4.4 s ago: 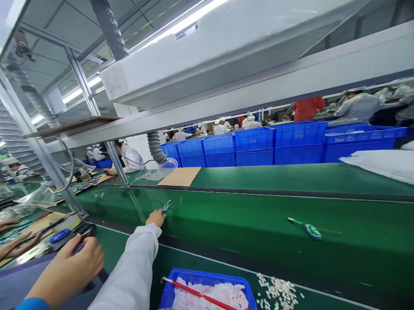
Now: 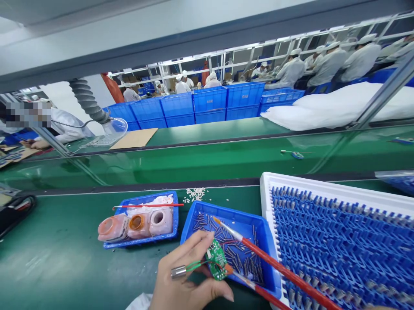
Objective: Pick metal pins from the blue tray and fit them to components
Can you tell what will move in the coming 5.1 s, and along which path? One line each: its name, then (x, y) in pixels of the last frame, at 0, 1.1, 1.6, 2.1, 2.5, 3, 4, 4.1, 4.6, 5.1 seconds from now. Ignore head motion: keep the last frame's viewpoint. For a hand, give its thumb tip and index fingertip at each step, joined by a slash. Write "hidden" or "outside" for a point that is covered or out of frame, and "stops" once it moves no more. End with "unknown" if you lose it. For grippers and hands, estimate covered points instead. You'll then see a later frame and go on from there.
small green circuit board with wired motor: (216, 259) (218, 163) (221, 146) (296, 169) stops
red-handled brush with pointed tip: hidden hidden hidden (297, 292) (202, 248) (197, 243) stops
red-handled brush with orange tip: hidden hidden hidden (308, 296) (220, 265) (212, 248) (211, 271) stops
left hand: (223, 290)/(212, 234) (204, 173)/(201, 166) (214, 154)/(208, 156) (216, 266)/(222, 249) (198, 214)/(204, 221) (202, 207)/(197, 211) (194, 227)/(189, 222) (194, 228)/(190, 223) (198, 232)/(194, 229) (205, 239)/(202, 233)

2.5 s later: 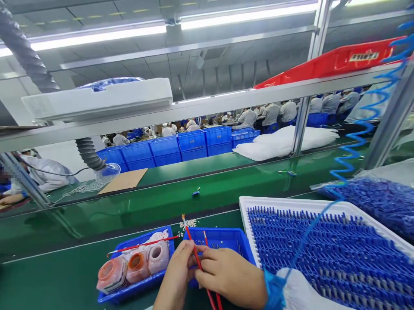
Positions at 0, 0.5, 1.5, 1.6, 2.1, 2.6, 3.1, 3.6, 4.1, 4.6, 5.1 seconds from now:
red-handled brush with pointed tip: (199, 263) (196, 271) stops
red-handled brush with orange tip: (214, 277) (210, 274) (211, 297) stops
handful of metal pins: hidden hidden hidden hidden hidden (223, 260) (222, 229) (210, 232) (212, 245) (210, 248) (202, 245)
left hand: (193, 238)/(199, 247) (197, 238)/(193, 242) (192, 256)/(187, 255) (192, 257)/(188, 256) (195, 260)/(192, 261) (201, 259)/(199, 258) (206, 219)/(219, 224) (207, 220)/(206, 216) (209, 229)/(207, 226) (210, 228)/(212, 236) (203, 223)/(206, 234)
right hand: (199, 275)/(196, 274) (199, 265)/(204, 265) (229, 276)/(209, 261) (229, 277)/(209, 264) (225, 273)/(214, 264) (221, 262)/(219, 262) (221, 232)/(220, 234) (214, 234)/(201, 233) (210, 233)/(206, 238) (211, 226)/(207, 229) (212, 219)/(210, 220)

